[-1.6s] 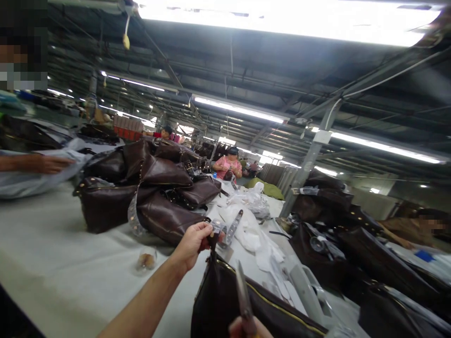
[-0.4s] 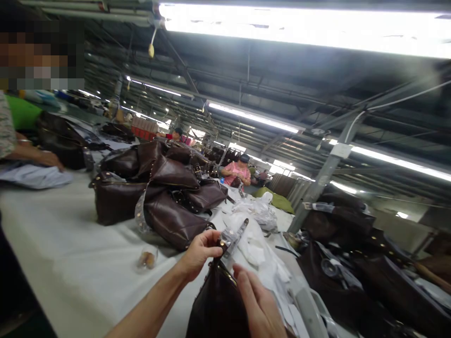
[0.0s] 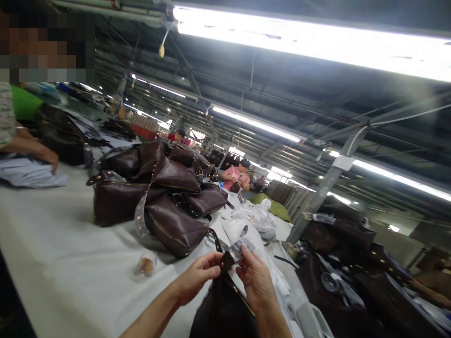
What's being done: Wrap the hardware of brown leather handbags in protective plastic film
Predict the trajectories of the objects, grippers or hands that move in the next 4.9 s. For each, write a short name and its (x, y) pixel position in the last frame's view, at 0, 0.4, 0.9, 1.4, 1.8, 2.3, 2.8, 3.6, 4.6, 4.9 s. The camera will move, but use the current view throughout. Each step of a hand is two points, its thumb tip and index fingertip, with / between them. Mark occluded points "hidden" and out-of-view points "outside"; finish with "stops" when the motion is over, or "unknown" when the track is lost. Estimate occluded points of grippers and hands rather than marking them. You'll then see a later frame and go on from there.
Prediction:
brown leather handbag with studded strap: (224, 312) (231, 318) (251, 329) outside (252, 336) outside outside outside outside outside
left hand: (225, 271)/(229, 261) (236, 275)/(233, 267) (247, 274)/(239, 266) (249, 278)/(242, 261) (243, 279)/(242, 263) (239, 274)/(245, 275) (243, 272)/(237, 276) (241, 281)/(234, 286) (233, 285)/(232, 289) (228, 281)/(231, 287)
right hand: (239, 244)/(239, 248) (240, 243)/(239, 245) (244, 265)/(244, 261) (249, 257)/(242, 262) (240, 273)/(237, 266) (239, 281)/(234, 279) (239, 283)/(235, 287) (241, 283)/(240, 289) (242, 287)/(234, 280) (241, 284)/(232, 277)

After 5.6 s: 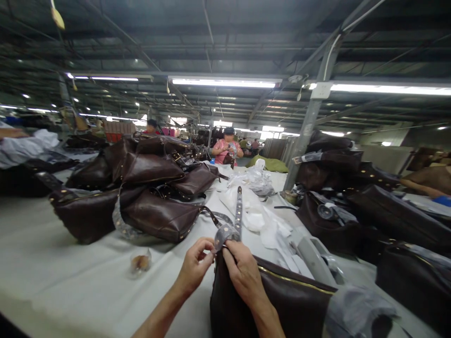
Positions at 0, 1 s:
left hand: (214, 252)/(214, 257) (219, 241)/(224, 242)
right hand: (224, 251)/(219, 248) (226, 257)/(218, 259)

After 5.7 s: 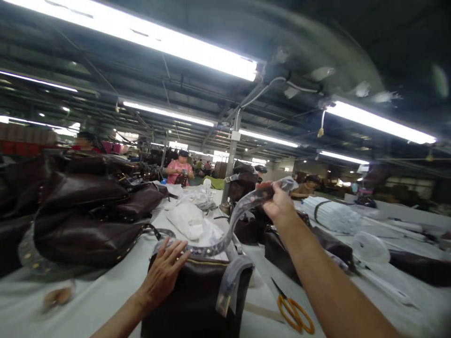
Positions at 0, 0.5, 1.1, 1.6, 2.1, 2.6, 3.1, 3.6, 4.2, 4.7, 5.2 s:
brown leather handbag with studded strap: (196, 296) (191, 281) (192, 268) (185, 267) (185, 267) (186, 271) (194, 271) (195, 271) (191, 281) stops
left hand: (175, 264)/(192, 254) (223, 217)/(219, 219) (220, 200)/(218, 200) (209, 203)/(206, 204) (209, 216)/(208, 209) (209, 202)/(207, 204) (222, 211)/(213, 206) (220, 226)/(217, 218) (216, 237)/(218, 239) (223, 226)/(218, 227) (228, 231)/(227, 225)
right hand: (273, 178)/(272, 183) (225, 197)/(224, 199) (232, 186)/(229, 190) (214, 192)/(220, 193) (207, 207)/(213, 205) (213, 212)/(211, 206) (224, 205)/(221, 211) (224, 214)/(230, 218) (226, 228)/(229, 229) (232, 228)/(223, 209) (226, 221)/(218, 212)

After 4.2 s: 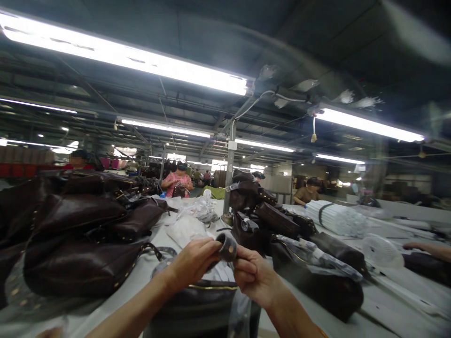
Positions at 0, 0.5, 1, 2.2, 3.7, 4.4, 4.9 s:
brown leather handbag with studded strap: (196, 310) (197, 308) (198, 308) (198, 295) (191, 296) (195, 297) (193, 303)
left hand: (220, 256)/(223, 258) (227, 244)/(222, 245) (232, 249)/(231, 241) (231, 240)/(228, 239) (219, 235)/(216, 239) (222, 229)/(220, 234) (221, 222)/(218, 226)
right hand: (230, 245)/(233, 246) (237, 244)/(225, 224) (230, 236)/(221, 227) (226, 223)/(225, 222) unknown

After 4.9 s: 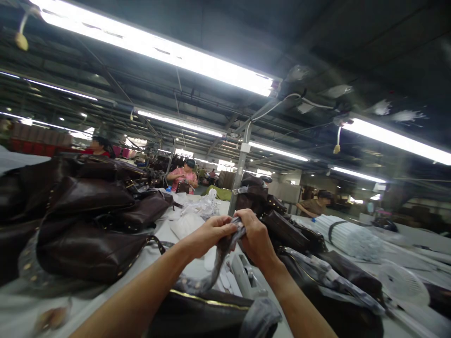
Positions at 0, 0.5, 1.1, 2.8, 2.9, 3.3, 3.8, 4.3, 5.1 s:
brown leather handbag with studded strap: (204, 315) (201, 313) (199, 320) (190, 337) (192, 335) outside outside outside outside
left hand: (241, 229)/(235, 233) (234, 235)/(230, 233) (229, 224)/(224, 226) (194, 240)/(195, 244) (194, 241)/(195, 245) (199, 251)/(200, 258) (214, 291)/(209, 294) (210, 304)/(210, 301) (222, 287)/(214, 295)
right hand: (239, 226)/(233, 221) (234, 224)/(234, 218) (229, 220)/(226, 215) unknown

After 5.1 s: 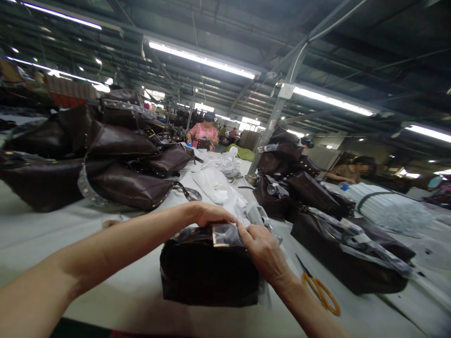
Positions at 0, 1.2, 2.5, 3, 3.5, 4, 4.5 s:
brown leather handbag with studded strap: (210, 268) (210, 259) (213, 258) (211, 257) (213, 262) (208, 263) (208, 260)
flat tan strip tool: (292, 283) (292, 283) (305, 285) (320, 299) (259, 288) (247, 294) (254, 220)
left hand: (242, 228)/(233, 233) (235, 217)/(228, 221) (234, 216)/(231, 223) (236, 217)/(230, 222) (240, 221)/(232, 223) (236, 222)/(229, 224) (238, 226)/(234, 228)
right hand: (246, 235)/(237, 226) (266, 288)/(263, 263) (296, 283)/(297, 279) (313, 288)/(302, 284) (246, 268)/(250, 280) (238, 287)/(245, 290) (249, 224)/(245, 213)

